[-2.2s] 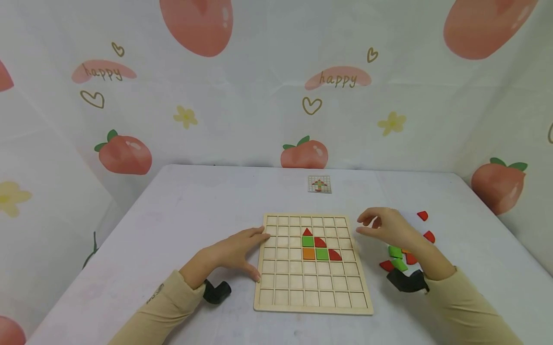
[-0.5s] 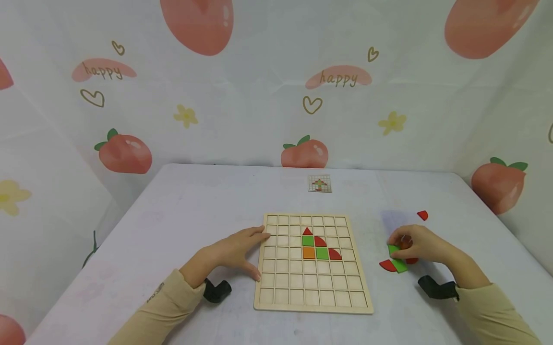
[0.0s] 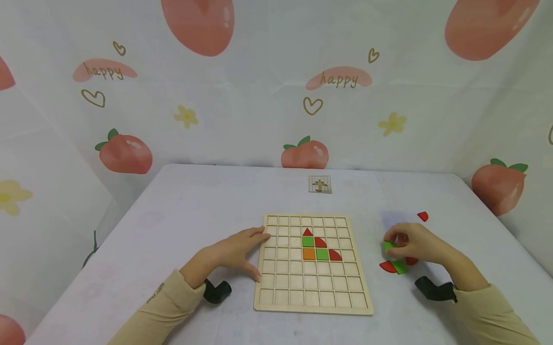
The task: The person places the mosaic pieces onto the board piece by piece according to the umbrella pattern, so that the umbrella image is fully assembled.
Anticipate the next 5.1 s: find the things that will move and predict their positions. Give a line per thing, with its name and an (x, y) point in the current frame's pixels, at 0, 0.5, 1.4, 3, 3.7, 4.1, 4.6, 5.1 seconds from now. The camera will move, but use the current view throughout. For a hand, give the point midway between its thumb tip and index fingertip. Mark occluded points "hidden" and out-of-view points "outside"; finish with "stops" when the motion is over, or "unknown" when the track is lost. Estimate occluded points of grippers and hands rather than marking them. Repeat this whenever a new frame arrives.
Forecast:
green square tile: (389, 247) (364, 244) (322, 249) (296, 251) stops
right hand: (385, 252) (359, 248) (317, 253) (289, 257) (293, 252) (326, 243) (369, 258) (384, 271)

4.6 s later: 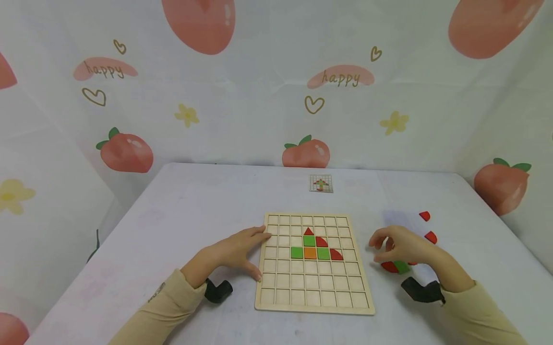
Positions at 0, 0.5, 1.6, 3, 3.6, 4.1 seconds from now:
red quarter-circle tile: (390, 266) (388, 264) (371, 248) (310, 234) (298, 233) (295, 232)
right hand: (370, 258) (385, 271) (368, 256) (308, 243) (294, 240) (289, 240)

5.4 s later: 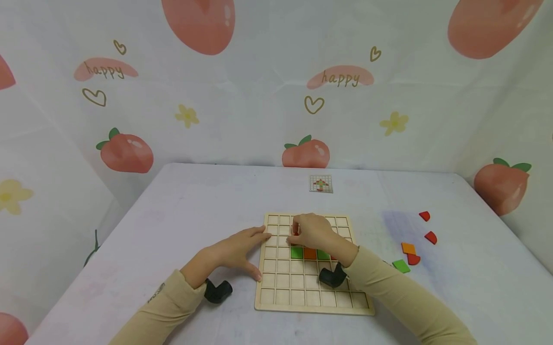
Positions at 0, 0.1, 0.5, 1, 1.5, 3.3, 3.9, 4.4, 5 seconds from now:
red quarter-circle tile: (425, 216) (425, 216) (425, 216) (425, 216) (425, 216) (425, 213) (389, 207) (352, 214) (309, 234)
right hand: (289, 240) (289, 241) (291, 241) (298, 236) (340, 224) (425, 217) (386, 210) (349, 219) (304, 239)

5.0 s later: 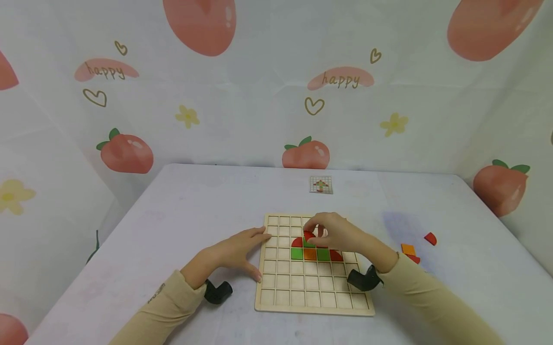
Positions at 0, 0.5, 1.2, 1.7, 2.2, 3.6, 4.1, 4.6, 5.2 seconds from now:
red quarter-circle tile: (309, 235) (286, 249) (283, 252) (281, 249) (283, 251) stops
right hand: (304, 240) (282, 254) (277, 257) (274, 256) (276, 259) (375, 233) (404, 246) (407, 257) (402, 272)

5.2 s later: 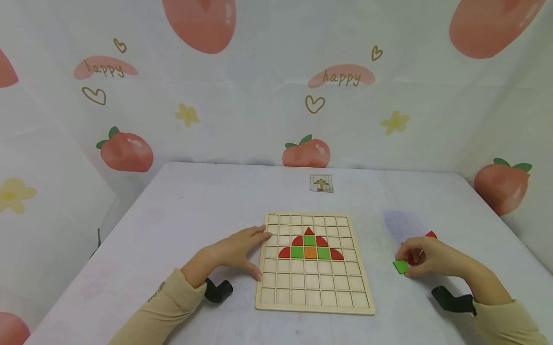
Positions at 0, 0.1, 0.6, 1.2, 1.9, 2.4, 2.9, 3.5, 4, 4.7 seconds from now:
green square tile: (401, 266) (401, 266) (391, 260) (351, 258) (317, 265) (311, 266) stops
right hand: (402, 271) (402, 270) (391, 265) (352, 263) (317, 269) (310, 271) (314, 267) (374, 240) (404, 251) (403, 251)

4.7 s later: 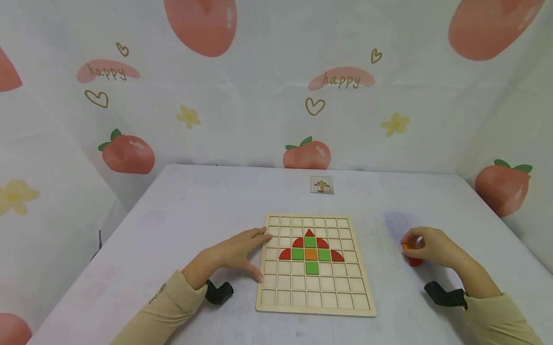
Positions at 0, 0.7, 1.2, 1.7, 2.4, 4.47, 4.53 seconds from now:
orange square tile: (407, 247) (371, 249) (336, 269) (316, 279) (314, 280) stops
right hand: (403, 253) (365, 255) (329, 275) (309, 286) (305, 287) (408, 263) (407, 263)

